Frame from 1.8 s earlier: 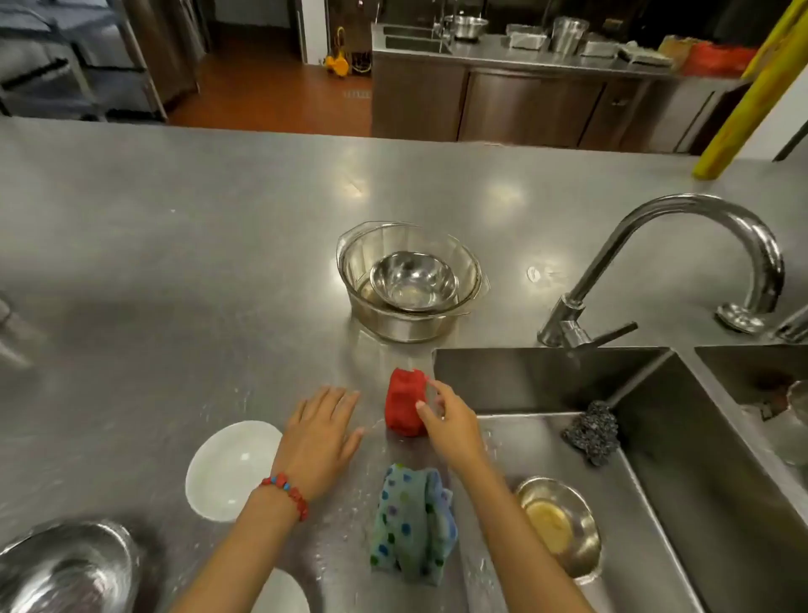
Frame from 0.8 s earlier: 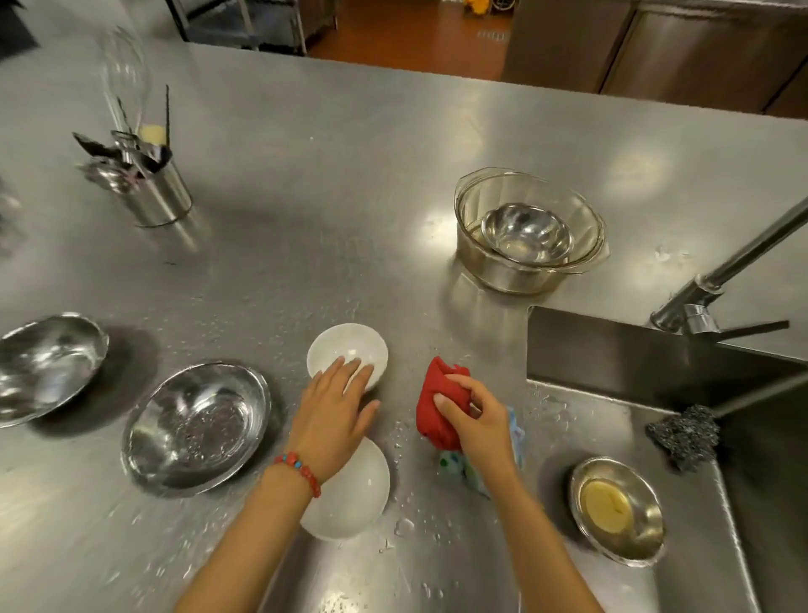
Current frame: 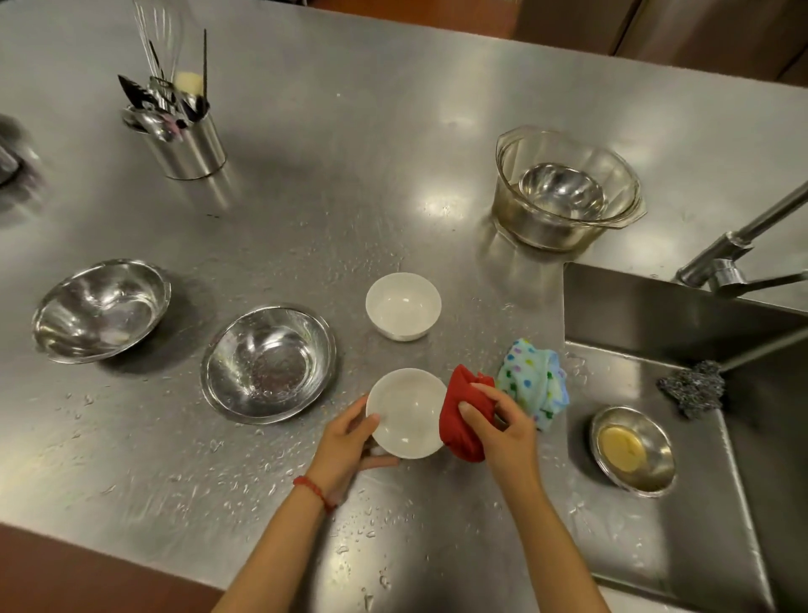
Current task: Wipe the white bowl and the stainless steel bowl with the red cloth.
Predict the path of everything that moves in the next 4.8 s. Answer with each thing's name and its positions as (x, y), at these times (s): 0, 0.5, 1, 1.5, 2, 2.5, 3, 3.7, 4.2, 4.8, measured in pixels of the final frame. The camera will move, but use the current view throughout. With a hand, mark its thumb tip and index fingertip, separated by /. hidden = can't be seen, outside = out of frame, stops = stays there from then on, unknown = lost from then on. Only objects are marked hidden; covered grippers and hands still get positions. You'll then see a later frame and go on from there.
red cloth: (465, 413) (458, 403) (413, 416) (420, 417) (429, 436) (428, 434) (467, 427) (466, 371) (470, 345) (446, 345)
white bowl: (408, 412) (409, 406) (419, 418) (429, 417) (445, 438) (443, 440) (430, 426) (428, 435) stops
white bowl: (403, 306) (403, 306) (403, 306) (403, 306) (403, 306) (403, 306) (403, 306) (403, 306) (407, 299) (431, 353)
left hand: (380, 415)/(382, 392) (386, 429)/(386, 398) (384, 402)/(401, 376) (395, 395)/(410, 370) (407, 416)/(425, 390) (407, 421)/(426, 399) (400, 404)/(411, 386) (381, 341)/(373, 332) (385, 320)/(387, 301) (412, 344)/(420, 322)
right hand: (460, 403)/(469, 382) (456, 400)/(470, 371) (408, 422)/(409, 392) (406, 421)/(407, 391) (402, 434)/(415, 406) (414, 426)/(414, 408) (465, 409)/(471, 390) (460, 363)/(474, 344) (466, 338)/(481, 319) (434, 351)/(444, 324)

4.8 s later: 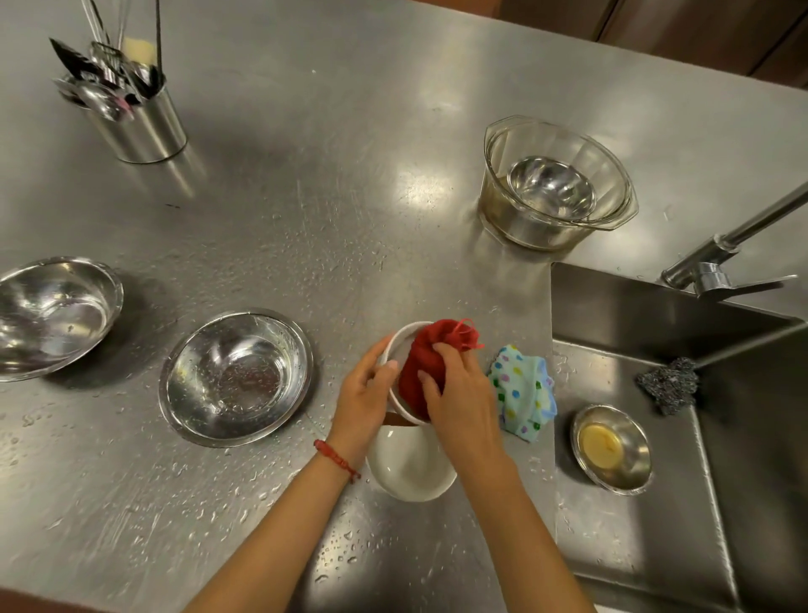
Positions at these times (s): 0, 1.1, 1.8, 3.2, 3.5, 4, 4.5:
red cloth: (433, 360) (429, 418) (493, 375) (249, 387) (242, 381) (226, 358) (206, 398)
white bowl: (418, 370) (442, 427) (414, 347) stops
left hand: (397, 359)/(405, 336) (405, 414)/(420, 382) (380, 330)/(385, 318) (170, 364)/(160, 344) (188, 364)/(176, 382) (184, 352)/(173, 380) (180, 359)/(175, 387)
right hand: (420, 366)/(431, 336) (416, 403)/(429, 382) (486, 368)/(503, 346) (247, 385)/(254, 363) (227, 379)/(246, 358) (210, 360)/(225, 345) (189, 399)/(198, 382)

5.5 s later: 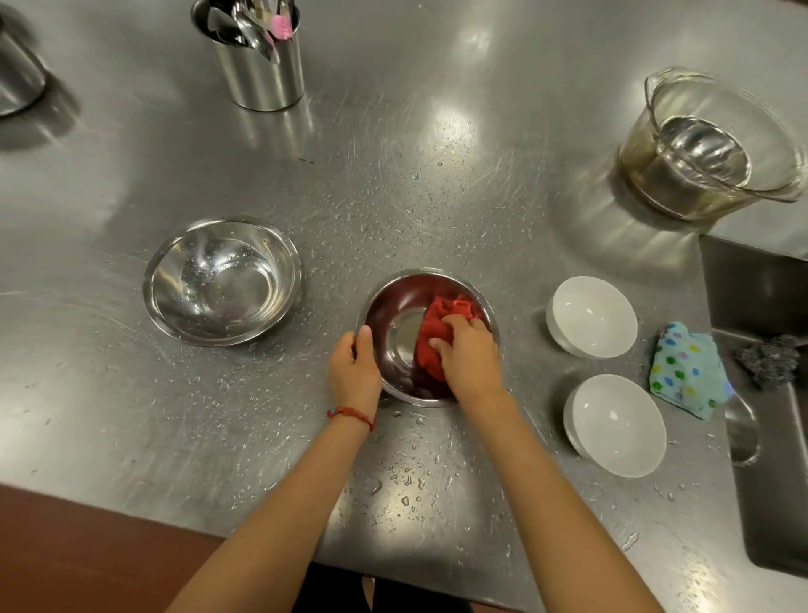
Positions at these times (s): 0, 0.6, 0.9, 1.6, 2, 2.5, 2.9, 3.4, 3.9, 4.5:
red cloth: (442, 334) (440, 341) (404, 382) (410, 351) (437, 341) (427, 330) (475, 308) (463, 396) (422, 389) (261, 313)
stainless steel bowl: (428, 336) (428, 351) (434, 361) (443, 375) (449, 378) (438, 364) (432, 361) (440, 361) (436, 349) (436, 349)
left hand: (363, 327)/(368, 355) (358, 331)/(367, 359) (363, 336)/(373, 365) (376, 353)/(383, 386) (381, 361)/(387, 392) (370, 351)/(380, 378) (364, 349)/(376, 380) (372, 355)/(384, 384) (370, 366)/(369, 382) (142, 297)/(147, 286)
right hand: (431, 337)/(440, 318) (438, 353)/(436, 338) (397, 383)/(390, 367) (404, 347)/(411, 334) (439, 329)/(452, 331) (422, 322)/(431, 305) (471, 308)/(483, 292) (458, 390)/(466, 369) (422, 376)/(430, 351) (260, 303)/(267, 281)

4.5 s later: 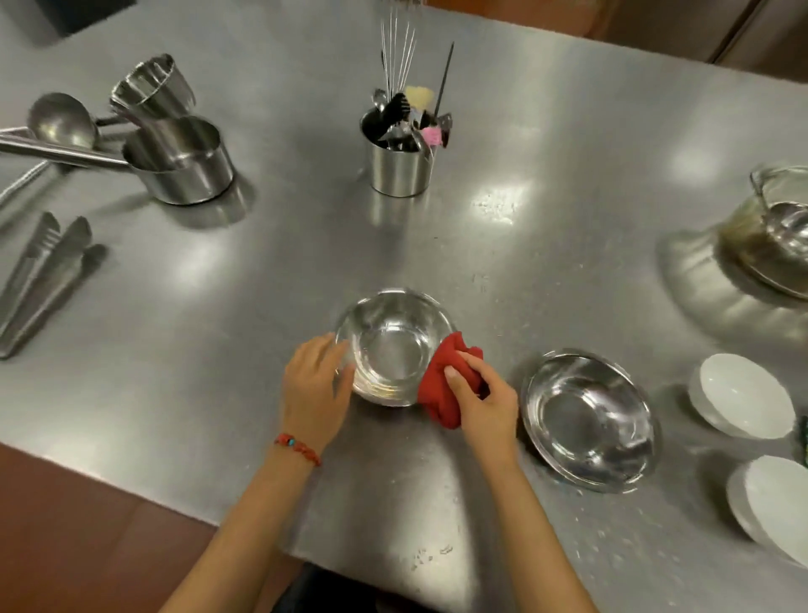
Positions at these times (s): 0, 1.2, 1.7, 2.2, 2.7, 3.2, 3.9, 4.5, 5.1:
red cloth: (448, 378) (371, 350) (378, 329) (410, 349) (381, 356) (395, 369) (452, 324) (374, 315) (495, 360)
stainless steel bowl: (395, 346) (407, 356) (407, 355) (412, 355) (409, 354) (402, 353) (403, 362) (410, 365) (385, 359)
left hand: (349, 359)/(343, 349) (344, 328)/(342, 345) (343, 325)/(340, 342) (349, 332)/(347, 358) (341, 326)/(348, 347) (338, 323)/(337, 345) (344, 324)/(336, 347) (345, 330)/(341, 351) (443, 341)/(435, 321)
right hand: (447, 369)/(454, 349) (362, 342)/(367, 331) (370, 322)/(375, 313) (401, 337)/(417, 333) (376, 355)/(376, 343) (391, 373)/(386, 362) (439, 329)/(453, 315) (366, 317)/(369, 300) (486, 352)/(500, 334)

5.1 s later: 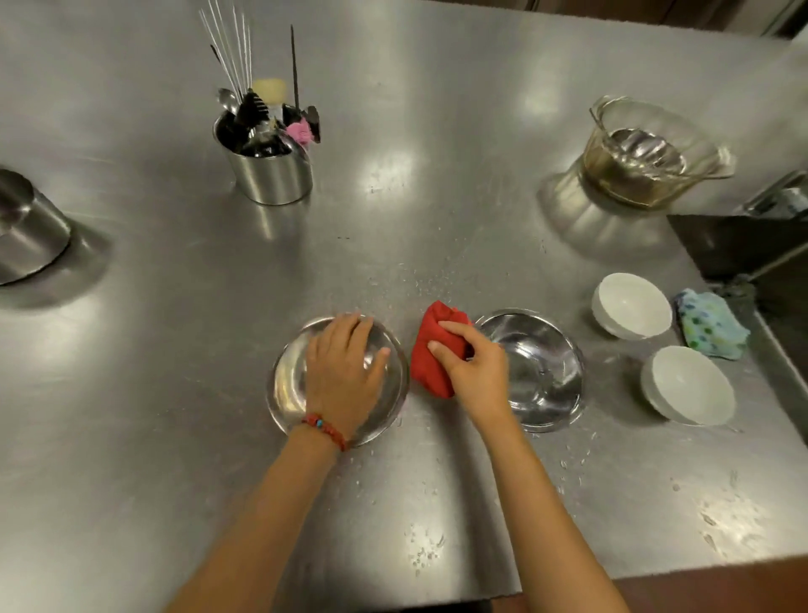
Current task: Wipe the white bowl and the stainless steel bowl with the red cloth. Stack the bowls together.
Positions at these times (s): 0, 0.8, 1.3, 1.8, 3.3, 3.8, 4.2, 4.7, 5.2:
red cloth: (438, 348) (715, 306) (665, 262) stops
white bowl: (688, 386) (688, 386) (688, 386) (688, 386) (664, 335) (582, 362) (639, 382) (639, 382) (632, 397)
white bowl: (631, 306) (631, 306) (631, 306) (631, 306) (559, 259) (514, 316) (546, 338) (557, 357) (552, 360)
left hand: (384, 348)/(369, 329) (686, 300)/(648, 287) (651, 284)/(631, 269) (630, 297)/(609, 283) (521, 277)/(507, 264) (471, 329)/(460, 316) (500, 344)/(487, 328) (499, 356)/(486, 347) (478, 386)/(468, 381)
right hand: (428, 343)/(436, 321) (730, 295)/(734, 280) (681, 255)/(683, 241) (723, 297)/(717, 291) (629, 334)/(622, 314) (551, 348)/(540, 340) (588, 342)/(583, 341) (582, 355)/(572, 356) (581, 356)/(576, 351)

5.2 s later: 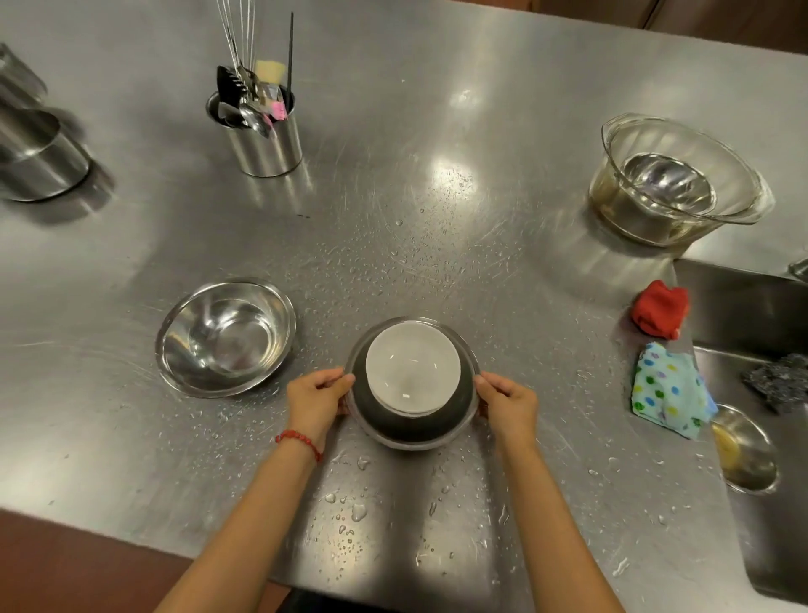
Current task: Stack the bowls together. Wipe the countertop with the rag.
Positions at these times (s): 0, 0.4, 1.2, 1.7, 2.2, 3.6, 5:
white bowl: (414, 411) (333, 369) hidden hidden (35, 272) (9, 292) hidden
white bowl: (413, 367) (350, 318) (191, 303) (188, 302) (59, 239) outside hidden
stainless steel bowl: (413, 384) (353, 340) (201, 323) (194, 322) (63, 260) outside hidden
stainless steel bowl: (226, 337) (226, 337) (226, 337) (227, 338) (104, 278) outside hidden
left hand: (352, 378)/(348, 372) (284, 332)/(281, 326) (168, 321)/(167, 316) (169, 324)/(167, 321) (56, 263)/(59, 259) (249, 454)/(265, 427) (609, 406)/(583, 388)
right hand: (476, 378)/(472, 371) (423, 332)/(417, 330) (291, 329)/(282, 327) (291, 325)/(279, 325) (195, 278)/(184, 277) (354, 495)/(385, 472) (672, 382)/(697, 374)

